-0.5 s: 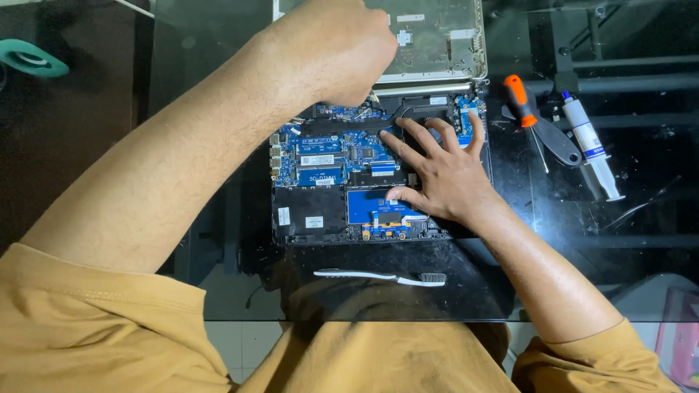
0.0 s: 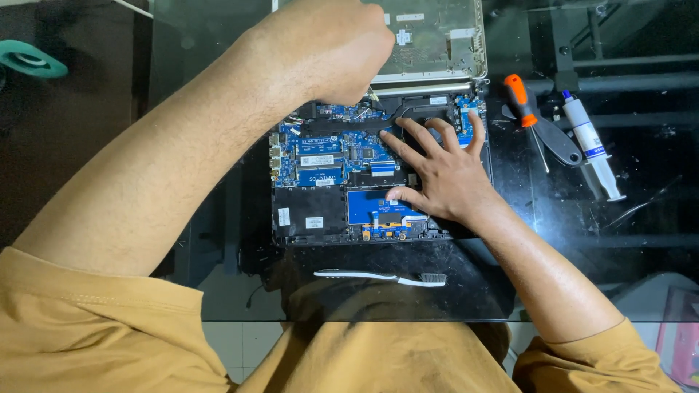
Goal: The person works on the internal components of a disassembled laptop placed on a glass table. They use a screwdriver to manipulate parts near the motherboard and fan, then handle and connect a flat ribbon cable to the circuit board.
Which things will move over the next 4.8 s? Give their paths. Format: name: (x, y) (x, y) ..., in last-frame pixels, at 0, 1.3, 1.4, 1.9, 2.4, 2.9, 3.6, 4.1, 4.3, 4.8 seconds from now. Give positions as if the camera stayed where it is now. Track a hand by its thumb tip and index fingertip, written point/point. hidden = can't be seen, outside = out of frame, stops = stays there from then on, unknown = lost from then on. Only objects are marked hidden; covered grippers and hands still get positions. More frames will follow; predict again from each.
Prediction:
thin screwdriver with yellowish tape on its shaft: (370, 94) (371, 95) (373, 94) (385, 77) (359, 83) (354, 150) (365, 173) stops
left hand: (350, 62)/(344, 69) (354, 61)/(351, 66) (356, 60)/(354, 63) (354, 53)/(344, 55) (345, 53)/(326, 61) (328, 153)/(308, 181) (350, 179)/(331, 189) (352, 180)/(336, 189) (353, 181)/(336, 190) (347, 180)/(332, 190)
right hand: (385, 196)/(383, 133) (384, 194)/(382, 132) (384, 194)/(382, 132) (381, 194)/(387, 136) (380, 193)/(386, 135) (396, 176)/(397, 153) (398, 168)/(390, 161) (396, 169)/(388, 167) (396, 171)/(391, 170) (413, 163)/(409, 165)

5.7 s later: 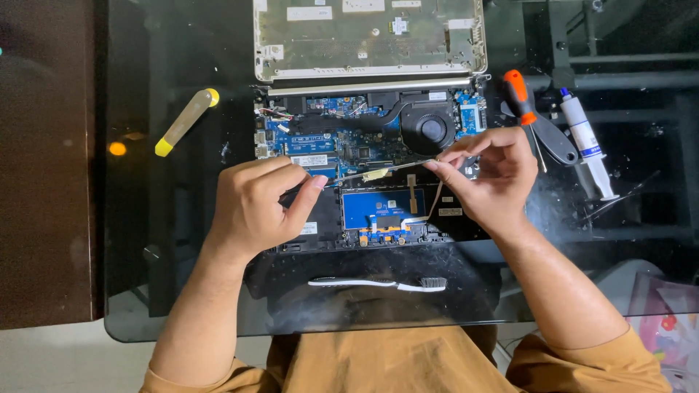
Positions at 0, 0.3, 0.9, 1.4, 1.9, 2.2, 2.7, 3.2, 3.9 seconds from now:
thin screwdriver with yellowish tape on its shaft: (352, 177) (350, 179) (348, 180) (347, 181) (351, 175) (342, 167) (230, 137) (224, 134) (234, 127)
left hand: (323, 180)/(308, 195) (322, 180)/(309, 196) (320, 180)/(309, 194) (320, 181)/(309, 194) (329, 179)/(321, 178) (320, 172)/(314, 169) (207, 134)/(186, 135) (207, 132)/(187, 122) (218, 119)/(196, 110)
right hand: (431, 160)/(471, 149) (423, 166)/(457, 163) (422, 168)/(450, 167) (419, 167)/(437, 166) (414, 172)/(440, 155) (406, 178)/(433, 144) (393, 193)/(396, 141) stops

